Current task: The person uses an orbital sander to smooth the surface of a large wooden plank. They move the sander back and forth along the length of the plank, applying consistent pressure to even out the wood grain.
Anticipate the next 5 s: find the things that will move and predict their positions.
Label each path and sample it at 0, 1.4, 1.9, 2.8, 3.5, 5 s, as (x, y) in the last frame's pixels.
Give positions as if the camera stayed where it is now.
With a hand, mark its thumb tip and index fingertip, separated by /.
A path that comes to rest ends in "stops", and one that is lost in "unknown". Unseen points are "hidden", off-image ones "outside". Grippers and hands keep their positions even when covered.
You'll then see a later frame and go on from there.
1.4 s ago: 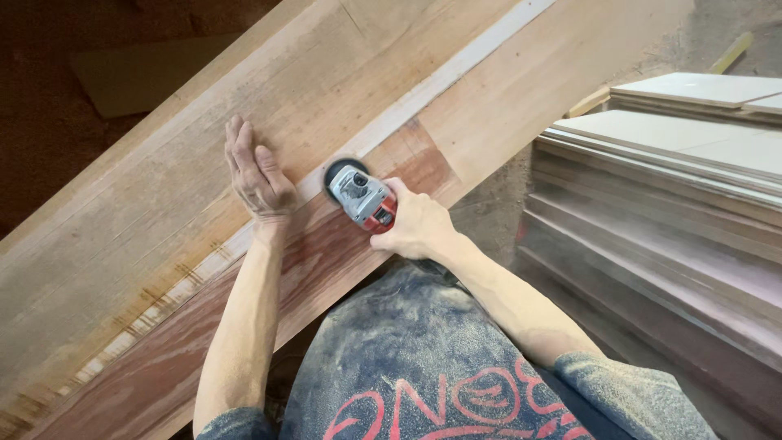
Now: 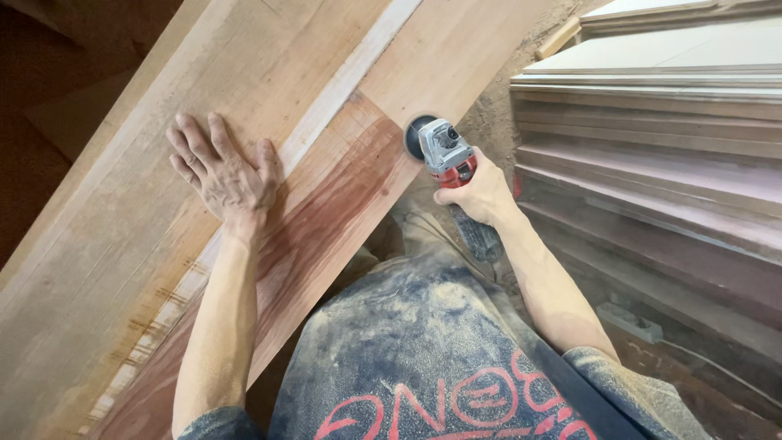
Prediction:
red and grey corded disc sander: (456, 178) (447, 130) (397, 184) outside (602, 28) (459, 164)
left hand: (266, 146)/(208, 112) (258, 136)/(222, 104) (275, 130)/(236, 97) (364, 92)/(318, 55) (360, 101)/(320, 61) (197, 289)/(147, 269)
right hand: (439, 199)/(456, 159) (424, 154)/(441, 116) (395, 210)/(400, 156) outside (576, 47)/(586, 18) (436, 180)/(443, 157)

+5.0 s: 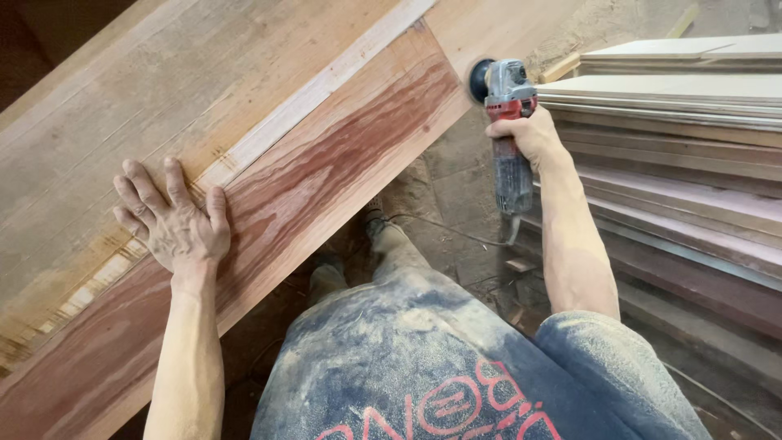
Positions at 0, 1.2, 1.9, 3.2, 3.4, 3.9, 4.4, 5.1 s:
red and grey corded disc sander: (510, 125) (346, 190) (498, 58) outside (415, 47) (453, 2) (298, 115) (239, 79)
left hand: (220, 190)/(168, 156) (190, 179)/(132, 159) (289, 135)/(225, 107) (290, 134)/(228, 106) (286, 132)/(229, 106) (270, 128)/(228, 103) (126, 215)/(60, 206) (96, 231)/(16, 220)
right hand: (486, 134)/(494, 117) (339, 216)/(344, 168) (475, 75)/(482, 48) (485, 17)/outside (408, 73)/(421, 27) (429, 19)/outside (277, 138)/(296, 90) (205, 101)/(225, 85)

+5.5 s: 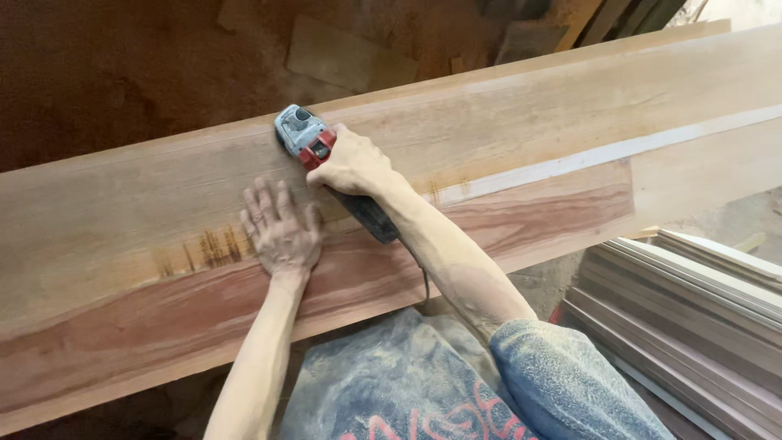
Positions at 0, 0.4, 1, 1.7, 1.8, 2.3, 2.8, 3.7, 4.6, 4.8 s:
red and grey corded disc sander: (324, 159) (542, 98) (460, 131) (206, 191) (264, 184) (271, 224) (460, 211) (473, 201) (476, 260) (500, 261)
left hand: (312, 207)/(281, 183) (314, 206)/(283, 186) (323, 199)/(288, 172) (158, 245)/(101, 227) (158, 243)/(98, 222) (169, 237)/(126, 210) (278, 214)/(241, 172) (361, 192)/(328, 153) (400, 191)/(391, 158) (401, 198)/(393, 164)
right hand: (319, 179)/(339, 140) (522, 107)/(529, 96) (438, 133)/(445, 121) (187, 210)/(224, 175) (240, 202)/(272, 172) (258, 244)/(294, 204) (442, 219)/(457, 204) (458, 218)/(477, 187) (480, 282)/(485, 246) (498, 283)/(506, 250)

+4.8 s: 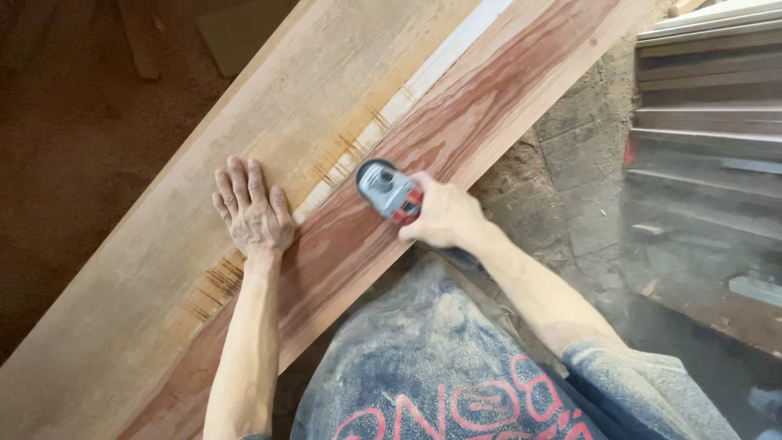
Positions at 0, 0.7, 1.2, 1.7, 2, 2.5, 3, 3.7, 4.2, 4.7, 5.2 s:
red and grey corded disc sander: (408, 205) (308, 317) (374, 274) (322, 368) (415, 287) (514, 174) (305, 327) (295, 319) (168, 381) (249, 310) (132, 365)
left hand: (279, 189)/(251, 160) (229, 240)/(208, 212) (200, 320)/(163, 301) (230, 297)/(180, 283) (256, 279)/(208, 260) (298, 235)/(245, 212) (201, 325)/(168, 307) (159, 356)/(117, 345) (132, 374)/(99, 366) (135, 371)/(100, 369) (116, 385)/(74, 390)
right hand: (407, 235)/(417, 186) (309, 348)/(321, 288) (352, 295)/(368, 261) (314, 399)/(326, 339) (399, 313)/(418, 269) (488, 186)/(498, 164) (292, 354)/(309, 301) (278, 343)/(295, 301) (163, 410)/(177, 355) (235, 329)/(248, 294) (122, 392)/(132, 341)

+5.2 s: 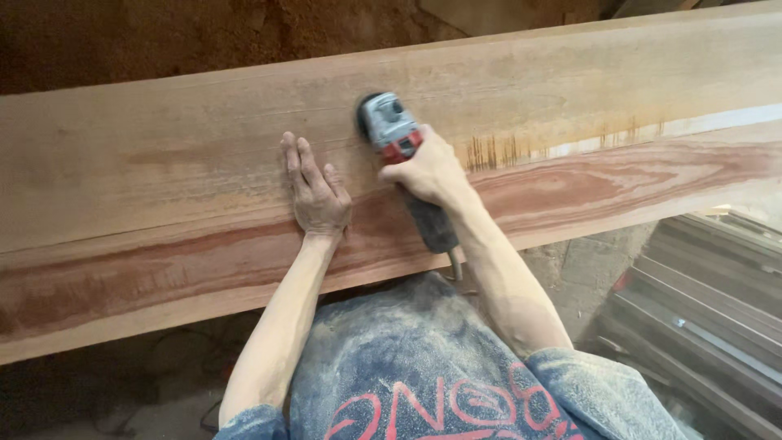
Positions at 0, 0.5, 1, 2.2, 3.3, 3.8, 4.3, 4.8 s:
red and grey corded disc sander: (404, 159) (511, 134) (530, 119) (609, 67) (333, 259) (529, 243) (527, 243) (596, 237)
left hand: (328, 167)/(300, 140) (362, 171)/(328, 129) (361, 174)/(327, 136) (350, 147)/(325, 124) (247, 214)/(225, 183) (367, 202)/(351, 155) (399, 195)/(381, 150) (402, 182)/(389, 135)
right hand: (387, 174)/(409, 139) (491, 147)/(504, 122) (508, 124)/(516, 113) (588, 74)/(593, 65) (322, 284)/(349, 238) (506, 248)/(519, 229) (518, 260)/(528, 233) (579, 241)/(586, 226)

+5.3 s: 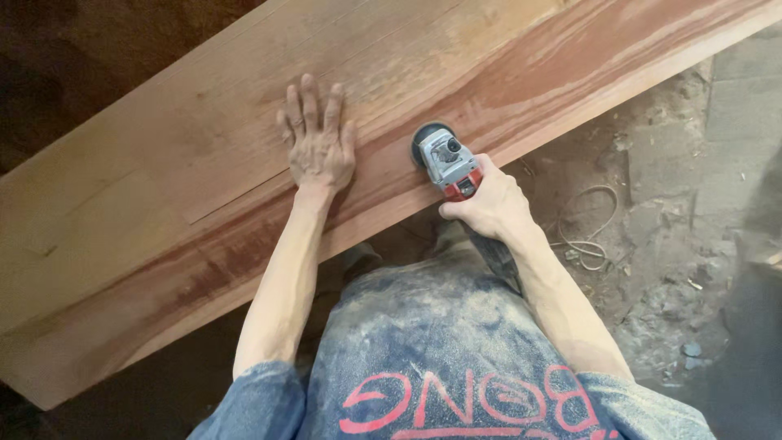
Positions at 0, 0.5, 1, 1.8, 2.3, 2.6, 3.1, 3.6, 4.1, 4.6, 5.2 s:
red and grey corded disc sander: (462, 187) (306, 225) (358, 154) (388, 90) (270, 121) (433, 49) (212, 135) (249, 104) (468, 20) (274, 112) (171, 218)
left hand: (353, 126)/(337, 87) (241, 198)/(213, 169) (242, 188)/(195, 163) (237, 180)/(190, 158) (241, 177)/(193, 153) (239, 173)/(191, 149) (220, 189)/(167, 181) (295, 172)/(246, 129) (284, 170)/(234, 123) (222, 182)/(181, 157) (145, 211)/(106, 191)
right hand: (445, 213)/(469, 168) (298, 246)/(323, 203) (333, 166)/(355, 139) (362, 100)/(380, 85) (255, 149)/(281, 105) (398, 58)/(417, 41) (201, 161)/(216, 118) (225, 128)/(247, 94) (431, 30)/(451, 17) (255, 124)/(269, 100) (158, 241)/(183, 201)

